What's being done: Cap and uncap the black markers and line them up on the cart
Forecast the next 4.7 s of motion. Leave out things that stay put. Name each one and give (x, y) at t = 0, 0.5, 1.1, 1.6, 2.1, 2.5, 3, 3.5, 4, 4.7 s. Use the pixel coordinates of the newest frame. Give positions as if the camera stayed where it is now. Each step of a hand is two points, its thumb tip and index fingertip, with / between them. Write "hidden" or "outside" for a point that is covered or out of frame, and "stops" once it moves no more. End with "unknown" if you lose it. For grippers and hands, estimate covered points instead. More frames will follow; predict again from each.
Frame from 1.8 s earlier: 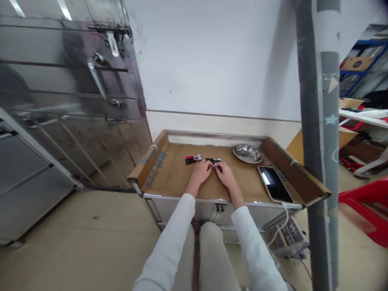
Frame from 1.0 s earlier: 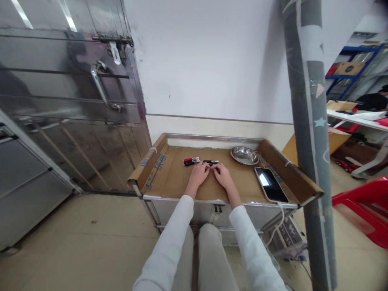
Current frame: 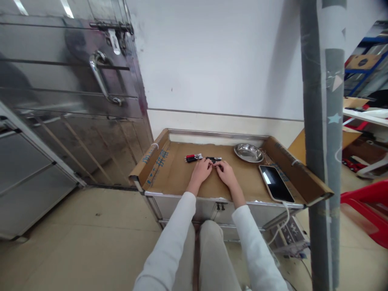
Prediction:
left hand: (210, 166)/(212, 166) (210, 166)/(213, 166) (210, 166)/(213, 165) (211, 166)/(213, 165) (211, 166)/(213, 165) (211, 166)/(213, 165) (207, 162)/(208, 162) (202, 163)/(201, 161) (210, 165)/(212, 163) (206, 164)/(207, 163)

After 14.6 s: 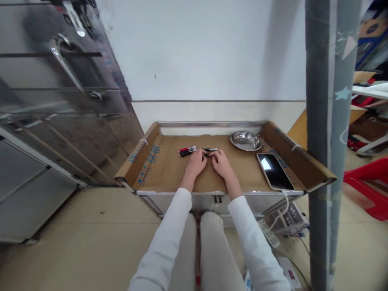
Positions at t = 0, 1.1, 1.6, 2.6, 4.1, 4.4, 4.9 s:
left hand: (203, 158)/(206, 154) (201, 154)/(205, 153) (200, 153)/(202, 151) (192, 148)/(192, 148) (196, 155)/(199, 152) (194, 156)/(197, 152) (198, 157)/(202, 156)
right hand: (214, 158)/(209, 156) (221, 156)/(218, 152) (217, 157)/(214, 154) (214, 158)/(214, 155) (219, 156)/(215, 153) (210, 160)/(204, 155) (206, 162)/(206, 162)

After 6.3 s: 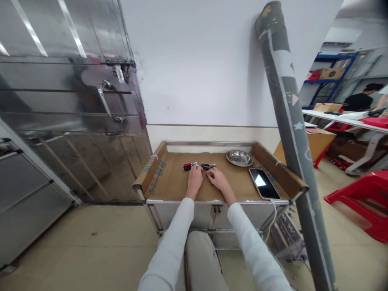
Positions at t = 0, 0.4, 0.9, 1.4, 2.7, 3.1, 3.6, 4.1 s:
left hand: (199, 171)/(203, 172) (200, 171)/(203, 171) (200, 172)/(203, 172) (202, 172)/(206, 171) (205, 171)/(209, 171) (206, 172)/(209, 172) (208, 175)/(211, 168) (207, 173)/(207, 172)
right hand: (209, 175)/(206, 175) (213, 177)/(207, 178) (211, 173)/(207, 175) (212, 173)/(208, 174) (210, 173)/(208, 171) (209, 174)/(207, 173) (213, 170)/(209, 170) (218, 170)/(215, 169)

